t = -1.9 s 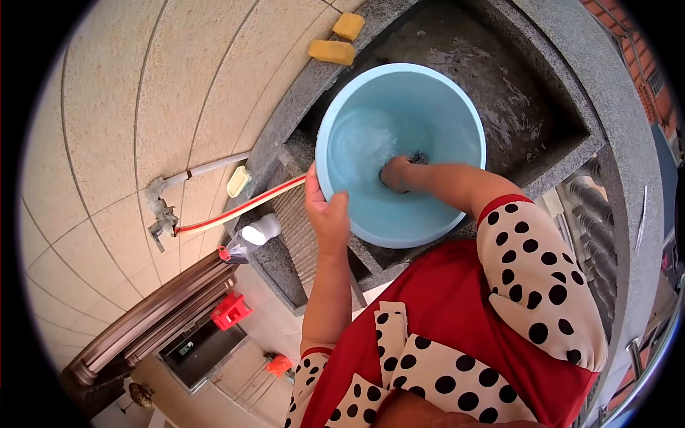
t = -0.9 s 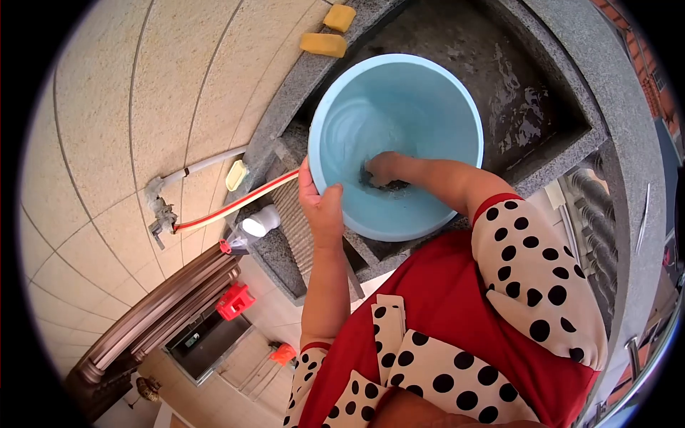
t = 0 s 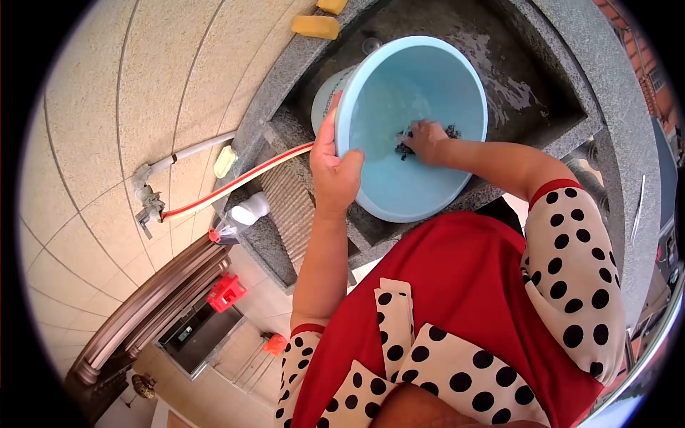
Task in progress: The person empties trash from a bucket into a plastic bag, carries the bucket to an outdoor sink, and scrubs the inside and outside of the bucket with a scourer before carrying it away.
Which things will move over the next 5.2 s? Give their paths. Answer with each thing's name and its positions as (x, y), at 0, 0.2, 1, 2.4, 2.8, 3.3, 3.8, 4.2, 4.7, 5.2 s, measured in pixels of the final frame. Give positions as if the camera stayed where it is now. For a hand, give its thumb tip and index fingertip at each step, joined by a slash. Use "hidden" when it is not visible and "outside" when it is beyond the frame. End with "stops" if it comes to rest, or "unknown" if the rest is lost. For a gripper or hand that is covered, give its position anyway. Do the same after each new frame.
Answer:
light blue plastic bucket: (398, 126) (404, 123) (417, 101) (454, 115) (431, 118) (410, 135) (403, 135) (406, 133) (448, 113) (426, 99)
gray steel wool scourer: (422, 139) (410, 100) (499, 71) (488, 46) (463, 58) (393, 119) (374, 103) (379, 89) (414, 102) (433, 77)
left hand: (354, 152)/(342, 105) (362, 145)/(350, 98) (439, 91)/(394, 41) (363, 133)/(368, 127) (373, 158)/(358, 126) (347, 111)/(341, 101) (337, 118)/(335, 104) (336, 124)/(334, 112) (367, 126)/(360, 105) (392, 166)/(366, 146)
right hand: (420, 150)/(405, 136) (405, 110)/(389, 94) (502, 84)/(498, 60) (474, 71)/(495, 37) (459, 73)/(475, 51) (400, 136)/(384, 111) (383, 114)/(359, 94) (383, 104)/(362, 81) (401, 122)/(384, 92) (415, 92)/(411, 64)

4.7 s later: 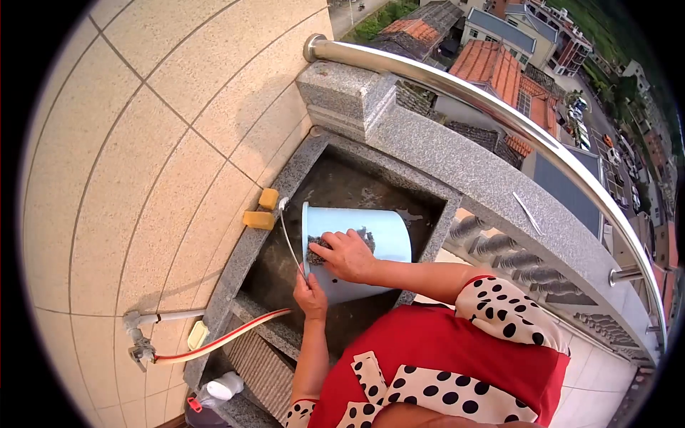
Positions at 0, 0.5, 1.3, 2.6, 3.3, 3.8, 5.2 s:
light blue plastic bucket: (354, 249) (342, 251) (353, 266) (343, 276) (344, 274) (343, 284) (331, 275)
gray steel wool scourer: (333, 247) (339, 232) (379, 210) (366, 211) (314, 263) (371, 218) (311, 277)
left hand: (311, 273)/(304, 263) (336, 303)/(314, 296) (320, 308)/(316, 288) (327, 315)/(326, 310) (341, 324)/(339, 321) (311, 309)/(310, 292) (322, 323)/(312, 308)
right hand: (330, 262)/(316, 246) (332, 245)/(326, 229) (366, 219)/(364, 206) (349, 217)/(354, 208) (306, 280)/(301, 266) (353, 225)/(355, 212) (311, 294)/(298, 278)

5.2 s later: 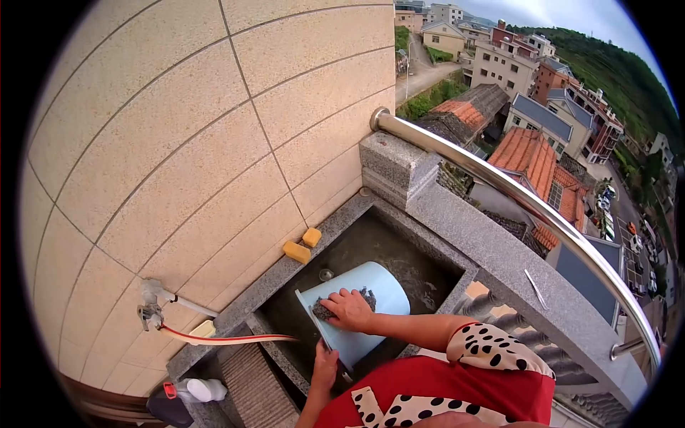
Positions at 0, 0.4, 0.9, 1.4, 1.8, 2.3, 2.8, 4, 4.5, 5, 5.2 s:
light blue plastic bucket: (354, 310) (350, 312) (355, 310) (356, 315) (357, 327) (364, 326) (356, 315) (364, 322) (349, 328) (348, 314) (349, 318)
gray steel wool scourer: (338, 305) (348, 302) (340, 300) (340, 301) (369, 292) (389, 273) (393, 269) (394, 268) (392, 286) (339, 312) (342, 313)
left hand: (335, 348)/(329, 335) (317, 312)/(314, 311) (333, 328)/(326, 321) (339, 352)/(330, 341) (319, 333)/(320, 327) (330, 318)/(332, 316) (334, 336)/(334, 328) (332, 339)/(336, 336) (310, 313)/(311, 310) (318, 334)/(318, 331) (336, 356)/(334, 353)
right hand: (333, 320)/(326, 303) (342, 315)/(336, 299) (334, 314)/(329, 297) (325, 314)/(322, 298) (344, 302)/(346, 289) (369, 280)/(376, 274) (375, 274)/(379, 264) (386, 272)/(392, 267) (386, 291)/(389, 283) (338, 325)/(329, 309) (341, 327)/(327, 313)

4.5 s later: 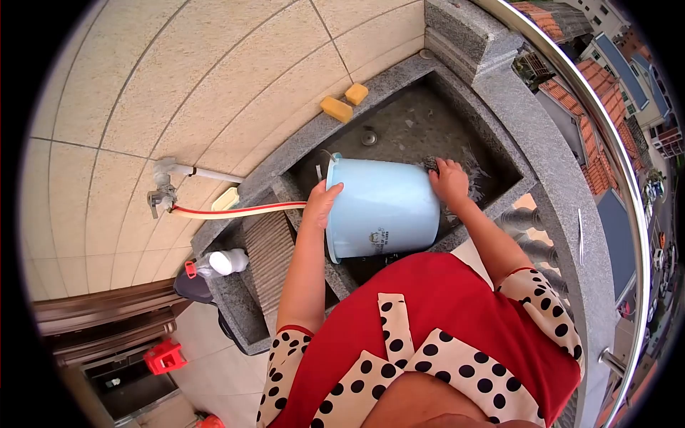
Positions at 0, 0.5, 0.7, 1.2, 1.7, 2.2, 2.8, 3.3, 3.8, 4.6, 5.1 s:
light blue plastic bucket: (382, 208) (385, 191) (385, 194) (370, 201) (373, 192) (363, 189) (361, 186) (368, 186) (353, 197) (349, 193) (356, 196)
gray steel wool scourer: (441, 168) (374, 188) (377, 190) (394, 174) (438, 168) (422, 164) (405, 139) (427, 163) (392, 133) (457, 167) (381, 140)
left hand: (340, 184)/(343, 179) (345, 209)/(347, 205) (362, 237)/(361, 232) (328, 197)/(328, 196) (313, 195)/(316, 196) (303, 197)/(308, 200) (300, 204)/(305, 205) (308, 197)/(313, 202) (300, 208)/(304, 212) (295, 228)/(293, 219) (302, 218)/(305, 217)
right hand: (433, 172)/(439, 163) (370, 204)/(362, 182) (374, 205)/(360, 186) (389, 183)/(388, 164) (437, 168)/(442, 165) (428, 162)/(421, 153) (405, 130)/(404, 124) (431, 159)/(431, 155) (400, 141)/(393, 121) (456, 161)/(460, 162) (391, 142)/(385, 128)

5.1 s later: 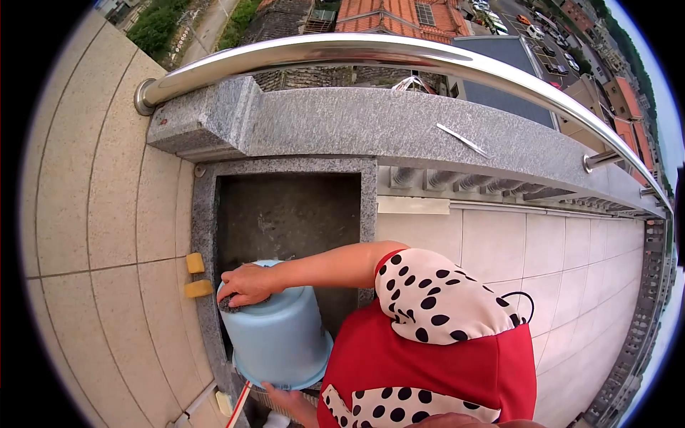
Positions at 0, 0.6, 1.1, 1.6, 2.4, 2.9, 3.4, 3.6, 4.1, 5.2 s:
light blue plastic bucket: (276, 327) (279, 321) (279, 322) (284, 326) (275, 319) (282, 321) (276, 317) (270, 319) (267, 301) (274, 293)
gray steel wool scourer: (233, 301) (282, 236) (287, 239) (228, 282) (297, 214) (266, 189) (195, 221) stops
left hand: (265, 382)/(268, 374) (260, 377)/(265, 367) (265, 381)/(267, 373) (263, 375)/(265, 369) (262, 367)/(265, 361) (270, 369)/(271, 363) (261, 367)/(262, 362) (259, 363)/(260, 357) (289, 345)/(280, 339) (328, 347)/(310, 345)
right hand: (235, 307)/(222, 302) (277, 240)/(278, 236) (271, 239)/(269, 240) (220, 293)/(211, 288) (283, 220)/(283, 210) (256, 200)/(257, 190) (190, 211)/(196, 191) (247, 226)/(250, 222) (276, 238)/(280, 235) (328, 246)/(318, 240)

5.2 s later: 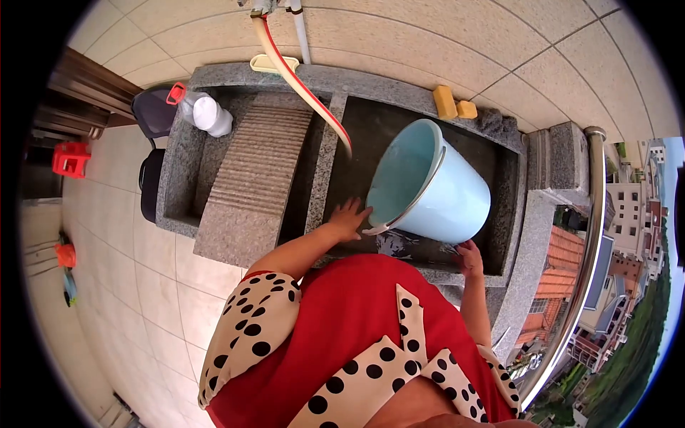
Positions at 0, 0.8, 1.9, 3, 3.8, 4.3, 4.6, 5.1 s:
light blue plastic bucket: (428, 184) (425, 193) (432, 186) (456, 210) (494, 200) (494, 203) (503, 207) (465, 155)
left hand: (359, 226)/(366, 208) (368, 202)/(358, 194) (404, 162)/(402, 162) (429, 216)/(436, 199) (429, 214)/(444, 200) (409, 199)/(428, 196) (404, 183)/(424, 187) (386, 165)/(409, 169)
right hand: (459, 244)/(460, 234) (473, 228)/(484, 225) (459, 237)/(460, 227) (500, 259)/(502, 241) (549, 279)/(568, 251) (531, 274)/(550, 245) (527, 265)/(547, 246) (507, 324)/(520, 324)

